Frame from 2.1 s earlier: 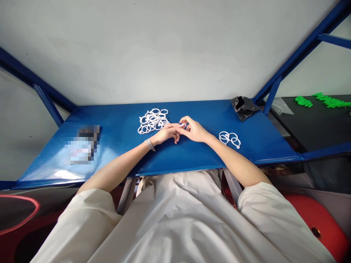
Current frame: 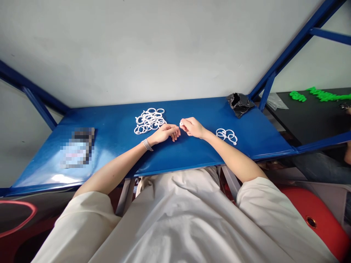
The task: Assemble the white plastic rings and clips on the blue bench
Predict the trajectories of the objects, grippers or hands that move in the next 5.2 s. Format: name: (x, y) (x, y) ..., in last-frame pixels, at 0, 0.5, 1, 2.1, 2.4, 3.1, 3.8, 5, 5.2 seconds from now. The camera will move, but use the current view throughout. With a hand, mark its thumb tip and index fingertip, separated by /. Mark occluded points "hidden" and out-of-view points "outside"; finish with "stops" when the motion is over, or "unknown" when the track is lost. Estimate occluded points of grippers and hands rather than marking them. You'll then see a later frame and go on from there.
white plastic ring with clip: (183, 124) (182, 124) (175, 124) hidden hidden hidden hidden hidden hidden
white plastic ring with clip: (221, 132) (221, 132) (221, 132) (196, 127) (186, 127) (174, 132) (179, 130) (176, 124) (178, 126)
white plastic ring with clip: (220, 136) (220, 136) (220, 136) (192, 132) (181, 132) (173, 134) (176, 137) (172, 126) (175, 126)
left hand: (181, 128)/(179, 136) (180, 127)/(178, 134) (172, 126)/(166, 130) (176, 128)/(172, 127) (182, 136)/(179, 131) (174, 130)/(175, 128) (182, 131)/(176, 134) (178, 129)/(171, 131) (181, 135)/(178, 125)
right hand: (179, 119)/(186, 128) (178, 121)/(184, 131) (176, 124)/(177, 124) (200, 125)/(194, 123) (186, 124)/(181, 122) (181, 129)/(179, 125) (181, 133)/(180, 132) (176, 128)/(176, 125) (176, 125)/(177, 123)

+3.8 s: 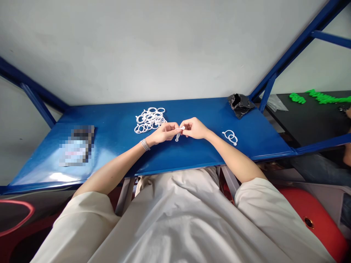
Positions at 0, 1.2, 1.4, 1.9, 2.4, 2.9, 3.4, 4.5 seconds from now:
white plastic ring with clip: (180, 130) (177, 124) (179, 126) (181, 125) (180, 129) (180, 130) (188, 120) (183, 128)
white plastic ring with clip: (177, 137) (173, 125) (176, 126) (175, 125) (176, 127) (176, 127) (183, 137) (185, 138)
left hand: (183, 130)/(176, 134) (179, 129)/(171, 131) (182, 134)/(178, 125) (181, 130)/(180, 123) (180, 131)/(180, 125) (181, 131)/(180, 125) (187, 144)/(187, 135) (185, 133)/(179, 124)
right hand: (181, 133)/(180, 132) (177, 127)/(177, 125) (177, 124)/(178, 123) (178, 123)/(182, 124) (179, 129)/(182, 125) (181, 130)/(183, 128) (188, 117)/(186, 116) (179, 125)/(180, 125)

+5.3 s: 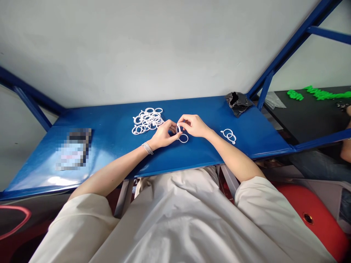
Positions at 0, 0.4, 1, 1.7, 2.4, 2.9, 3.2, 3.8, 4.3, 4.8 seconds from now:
white plastic ring with clip: (179, 129) (178, 130) (159, 116) hidden hidden hidden hidden hidden hidden hidden
white plastic ring with clip: (183, 138) (183, 138) (183, 138) (179, 129) (179, 133) (178, 135) (177, 134) (176, 128) (179, 129) (182, 128)
left hand: (182, 133)/(176, 129) (181, 134)/(176, 130) (163, 120)/(160, 113) (178, 129)/(174, 127) (183, 140)/(175, 139) (183, 139)/(169, 141) (176, 135)/(173, 142) (177, 131)/(176, 133) (179, 127)/(178, 135) (181, 129)/(181, 127)
right hand: (179, 123)/(179, 126) (178, 124)/(179, 126) (179, 131)/(178, 127) (179, 126)/(181, 126) (174, 123)/(178, 138) (172, 127)/(185, 135) (171, 128)/(183, 136) (172, 139)/(170, 122) (176, 134)/(170, 126) (180, 133)/(175, 129)

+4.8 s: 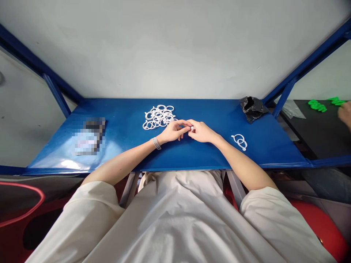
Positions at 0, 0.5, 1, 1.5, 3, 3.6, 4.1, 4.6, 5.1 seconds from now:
white plastic ring with clip: (192, 129) (189, 130) (188, 129) (187, 129) (193, 120) (192, 121) (190, 121) (169, 116) hidden
left hand: (192, 129)/(192, 127) (191, 133)/(189, 132) (190, 131)/(190, 132) (191, 131)/(189, 132) (190, 132)/(191, 122) (188, 126)/(186, 127) (188, 126)/(185, 129) (170, 116)/(169, 118) (166, 117)/(162, 118)
right hand: (190, 133)/(185, 129) (187, 133)/(188, 134) (187, 132)/(187, 134) (187, 131)/(186, 133) (190, 123)/(185, 112) (189, 127)/(186, 116) (187, 126)/(186, 113) (214, 122)/(215, 116) (230, 136)/(230, 127)

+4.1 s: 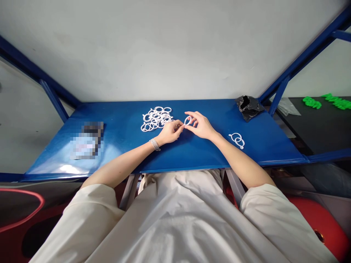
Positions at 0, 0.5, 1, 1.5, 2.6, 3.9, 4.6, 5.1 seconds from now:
white plastic ring with clip: (188, 121) (166, 117) hidden hidden hidden hidden hidden hidden
white plastic ring with clip: (236, 137) (236, 137) (236, 137) (238, 145) (232, 141) (186, 128) (184, 123) (185, 120)
white plastic ring with clip: (240, 142) (240, 142) (240, 142) (233, 145) (237, 144) (186, 133) (181, 126) (177, 127)
left hand: (186, 126)/(183, 129) (168, 118)/(167, 119) (164, 118)/(159, 119) (179, 126)/(176, 128) (182, 129)/(177, 132) (187, 132)/(179, 130) (188, 129)/(183, 129) (187, 125)/(182, 124)
right hand: (185, 126)/(183, 114) (211, 122)/(212, 115) (227, 135)/(228, 126) (222, 136)/(221, 129) (227, 142)/(223, 138) (183, 115)/(190, 127) (183, 116)/(185, 128) (186, 111)/(192, 124)

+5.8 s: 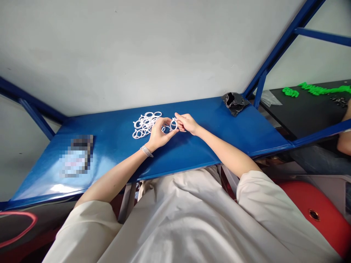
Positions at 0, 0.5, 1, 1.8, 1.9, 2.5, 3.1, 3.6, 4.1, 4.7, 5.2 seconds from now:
white plastic ring with clip: (174, 123) (175, 124) (178, 114) (173, 125) (173, 125) (174, 127) (173, 129) (170, 127) (167, 126) (167, 126) hidden
white plastic ring with clip: (166, 130) (171, 127) (178, 134) (181, 138) (181, 138) (181, 138) (181, 138) (181, 138) (182, 138) (174, 131) (175, 133)
left hand: (178, 130)/(171, 122) (178, 130)/(171, 123) (181, 139)/(179, 130) (174, 125)/(172, 132) (174, 126)/(172, 133) (175, 128)/(172, 134) (176, 129)/(172, 136) (180, 137)/(178, 137) (180, 141)/(180, 142) (176, 131)/(174, 132) (179, 135)/(176, 135)
right hand: (173, 109)/(182, 123) (170, 114)/(184, 123) (176, 105)/(180, 117) (169, 117)/(174, 130) (168, 118)/(174, 132) (167, 119)/(177, 133) (166, 122)/(175, 136) (172, 112)/(179, 126) (170, 116)/(173, 123) (168, 120)/(178, 131) (167, 122)/(180, 132)

